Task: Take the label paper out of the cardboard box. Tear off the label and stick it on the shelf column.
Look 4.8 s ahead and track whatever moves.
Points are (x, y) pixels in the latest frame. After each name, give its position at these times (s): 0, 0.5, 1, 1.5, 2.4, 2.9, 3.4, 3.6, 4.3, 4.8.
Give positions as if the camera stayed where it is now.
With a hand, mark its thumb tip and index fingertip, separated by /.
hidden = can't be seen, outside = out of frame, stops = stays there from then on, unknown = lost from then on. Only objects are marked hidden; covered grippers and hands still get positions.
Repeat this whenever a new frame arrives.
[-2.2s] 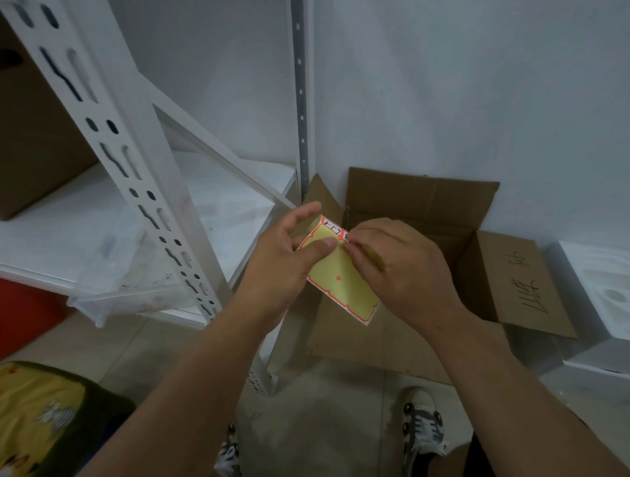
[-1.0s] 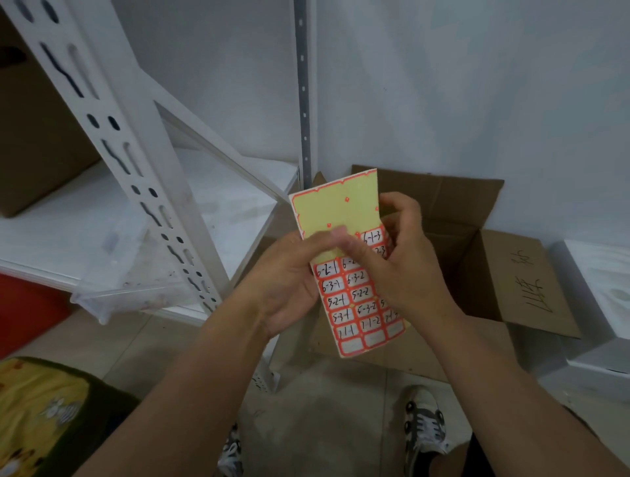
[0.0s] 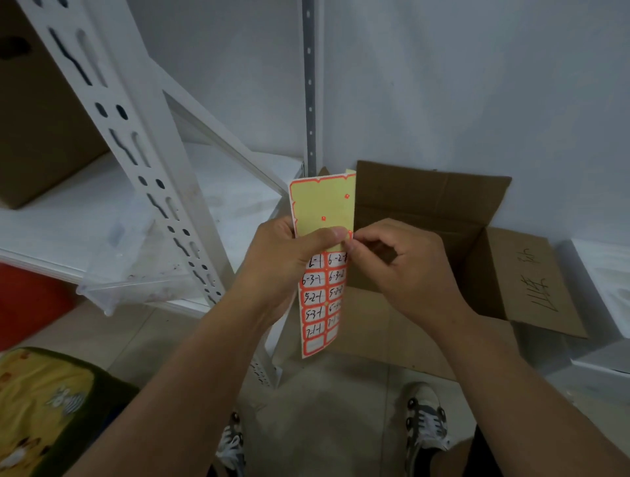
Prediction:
yellow sheet of red-bordered labels: (326, 260) (337, 262) (333, 262) (342, 256) (352, 259) (362, 297) (370, 308) (371, 311) (358, 308) (358, 308)
small red-bordered label sticker: (351, 236) (360, 239) (361, 233) (368, 233) (385, 222) (400, 233) (405, 230) (407, 232) (348, 234) (316, 235)
left hand: (340, 226)/(330, 224) (345, 228)/(339, 227) (340, 222)/(335, 221) (327, 217)/(329, 211) (317, 222)/(319, 223) (343, 287)/(336, 277) (361, 304)/(357, 291) (362, 302)/(355, 288) (343, 216)/(354, 239) (306, 240)/(305, 229)
right hand: (345, 240)/(344, 240) (358, 234)/(353, 245) (361, 235)/(352, 239) (371, 225)/(365, 235) (392, 222)/(370, 246) (404, 229)/(399, 239) (411, 222)/(408, 242) (413, 226)/(410, 242) (350, 233)/(342, 231) (328, 229)/(317, 227)

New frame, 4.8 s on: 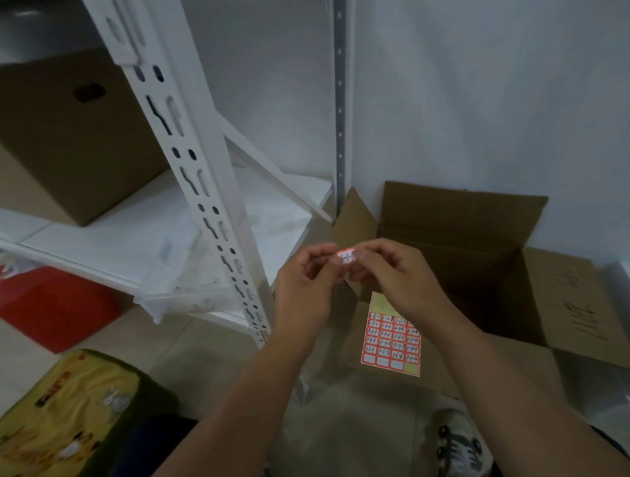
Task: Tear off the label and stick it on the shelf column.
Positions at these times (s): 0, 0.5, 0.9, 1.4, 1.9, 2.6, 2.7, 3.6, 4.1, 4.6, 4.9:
small red-bordered label sticker: (346, 256) (341, 233) (350, 230) (329, 245) (313, 233) (253, 221) (250, 219) (241, 214) stops
left hand: (337, 260)/(337, 249) (323, 251)/(328, 225) (347, 268)/(341, 224) (322, 248)/(335, 247) (302, 240)/(312, 227) (217, 222)/(189, 203) (218, 228)/(197, 214) (232, 224)/(225, 231) (233, 222)/(225, 230) (237, 216)/(202, 217) (237, 213)/(184, 190)
right hand: (358, 250)/(348, 248) (349, 241)/(340, 243) (353, 237)/(348, 246) (332, 253)/(333, 231) (321, 235)/(311, 241) (260, 218)/(252, 229) (257, 217)/(250, 228) (251, 217)/(245, 225) stops

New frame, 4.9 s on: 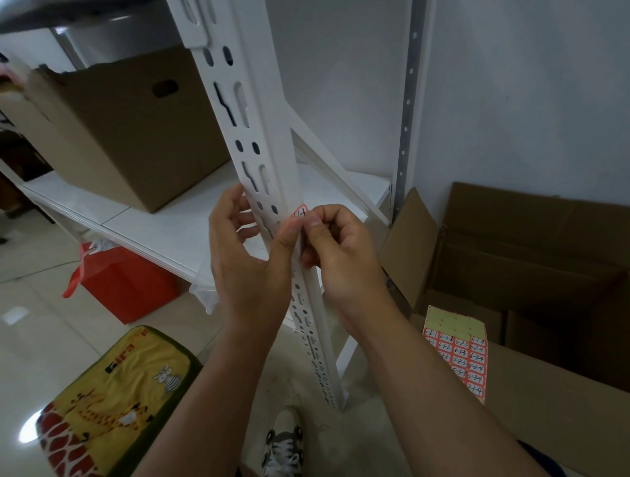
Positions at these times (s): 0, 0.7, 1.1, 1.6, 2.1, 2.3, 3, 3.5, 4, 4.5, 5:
left hand: (297, 214)/(244, 186) (305, 216)/(248, 185) (299, 214)/(242, 185) (306, 207)/(240, 175) (306, 207)/(231, 160) (306, 205)/(228, 158) (287, 213)/(262, 193) (296, 217)/(265, 188) (296, 216)/(280, 202) (290, 217)/(283, 216) (288, 216)/(284, 218)
right hand: (309, 214)/(299, 226) (305, 215)/(305, 222) (305, 213)/(305, 223) (319, 207)/(317, 226) (323, 216)/(322, 234) (316, 218)/(308, 233) (298, 202)/(288, 231) (301, 198)/(280, 218) (306, 195)/(277, 214) (301, 209)/(294, 234) (298, 207)/(285, 229)

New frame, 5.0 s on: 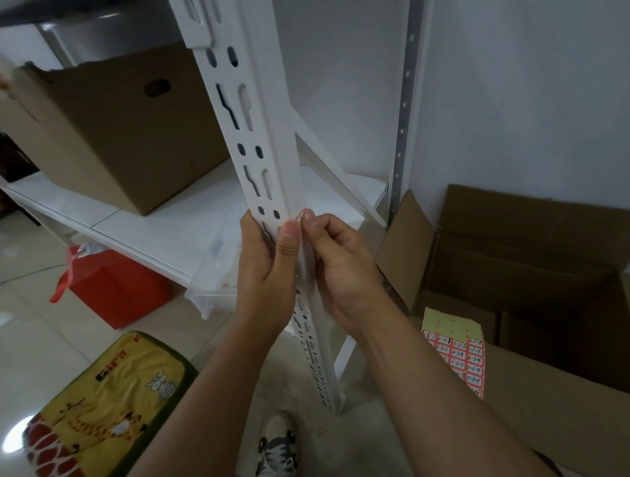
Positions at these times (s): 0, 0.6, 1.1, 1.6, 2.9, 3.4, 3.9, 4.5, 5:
left hand: (291, 221)/(285, 223) (294, 219)/(285, 205) (245, 210)/(301, 196) (253, 208)/(291, 193) (313, 220)/(295, 209) (298, 224)/(294, 215) (241, 219)/(294, 211) (259, 233)/(277, 201) (256, 232)/(275, 199)
right hand: (301, 211)/(287, 234) (299, 208)/(289, 234) (284, 213)/(283, 238) (295, 215)/(274, 231) (310, 203)/(274, 216) (306, 210)/(274, 221) (293, 217)/(271, 224) (298, 216)/(274, 234) (302, 209)/(276, 229)

